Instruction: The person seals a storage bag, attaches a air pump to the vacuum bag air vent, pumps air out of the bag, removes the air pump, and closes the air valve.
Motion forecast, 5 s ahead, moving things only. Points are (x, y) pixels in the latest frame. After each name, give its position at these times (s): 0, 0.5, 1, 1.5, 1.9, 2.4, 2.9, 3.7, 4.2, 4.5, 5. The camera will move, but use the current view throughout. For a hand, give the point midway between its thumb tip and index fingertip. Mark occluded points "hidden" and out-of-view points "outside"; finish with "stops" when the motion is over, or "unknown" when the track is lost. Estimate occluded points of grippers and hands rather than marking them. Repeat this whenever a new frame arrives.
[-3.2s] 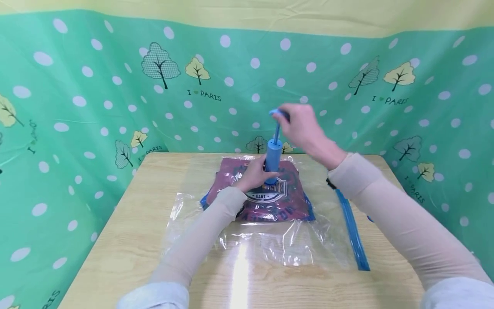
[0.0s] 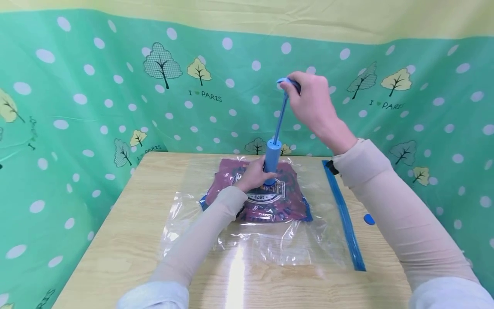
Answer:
right hand: (277, 86) (271, 135) (284, 81) (271, 138) (275, 107) (274, 93) (270, 138) (274, 92) (268, 137) (272, 109) (275, 82)

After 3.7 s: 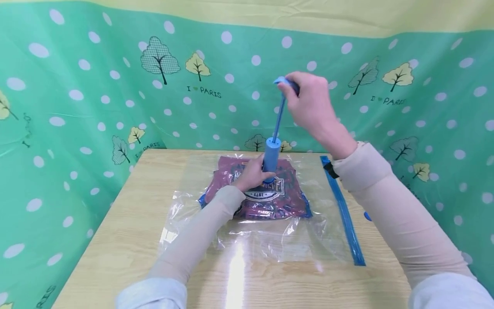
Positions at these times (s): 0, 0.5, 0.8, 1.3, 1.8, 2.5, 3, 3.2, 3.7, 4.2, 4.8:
right hand: (275, 87) (269, 134) (273, 105) (276, 77) (268, 133) (274, 93) (275, 85) (269, 116) (268, 133) (274, 98) (280, 73)

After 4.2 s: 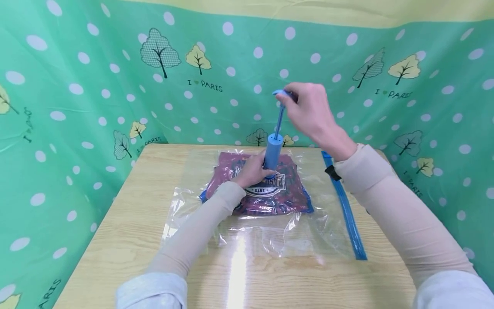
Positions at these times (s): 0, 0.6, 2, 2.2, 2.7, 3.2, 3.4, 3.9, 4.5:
right hand: (276, 92) (283, 65) (267, 134) (267, 138) (267, 141) (268, 140) (267, 140) (270, 139) (272, 144)

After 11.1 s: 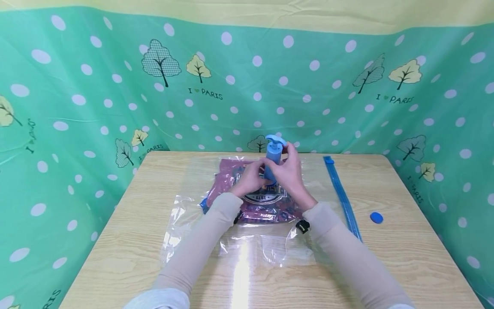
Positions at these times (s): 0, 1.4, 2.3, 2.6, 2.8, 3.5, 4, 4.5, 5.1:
blue hand air pump: (272, 158) (285, 160) (301, 164) (305, 164) (308, 164) (321, 167) (328, 169) (337, 171) (350, 174)
left hand: (269, 172) (220, 175) (174, 194) (180, 200) stops
right hand: (269, 151) (282, 153) (299, 157) (305, 157) (309, 157) (321, 160) (330, 163) (340, 166) (353, 167)

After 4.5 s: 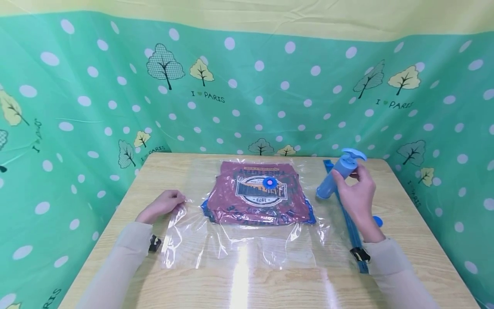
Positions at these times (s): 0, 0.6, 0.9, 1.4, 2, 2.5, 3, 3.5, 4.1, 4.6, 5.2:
blue hand air pump: (337, 174) (350, 177) (358, 177) (368, 177) (377, 179) stops
round blue valve cap: (378, 221) (378, 221) (378, 221) (378, 221) (378, 221) (378, 221) (378, 221) (375, 226) (373, 231) (371, 230) (365, 219)
right hand: (340, 169) (353, 170) (361, 169) (373, 170) (381, 171) (382, 170) (380, 198) (368, 225) (370, 231) (367, 231) (361, 219)

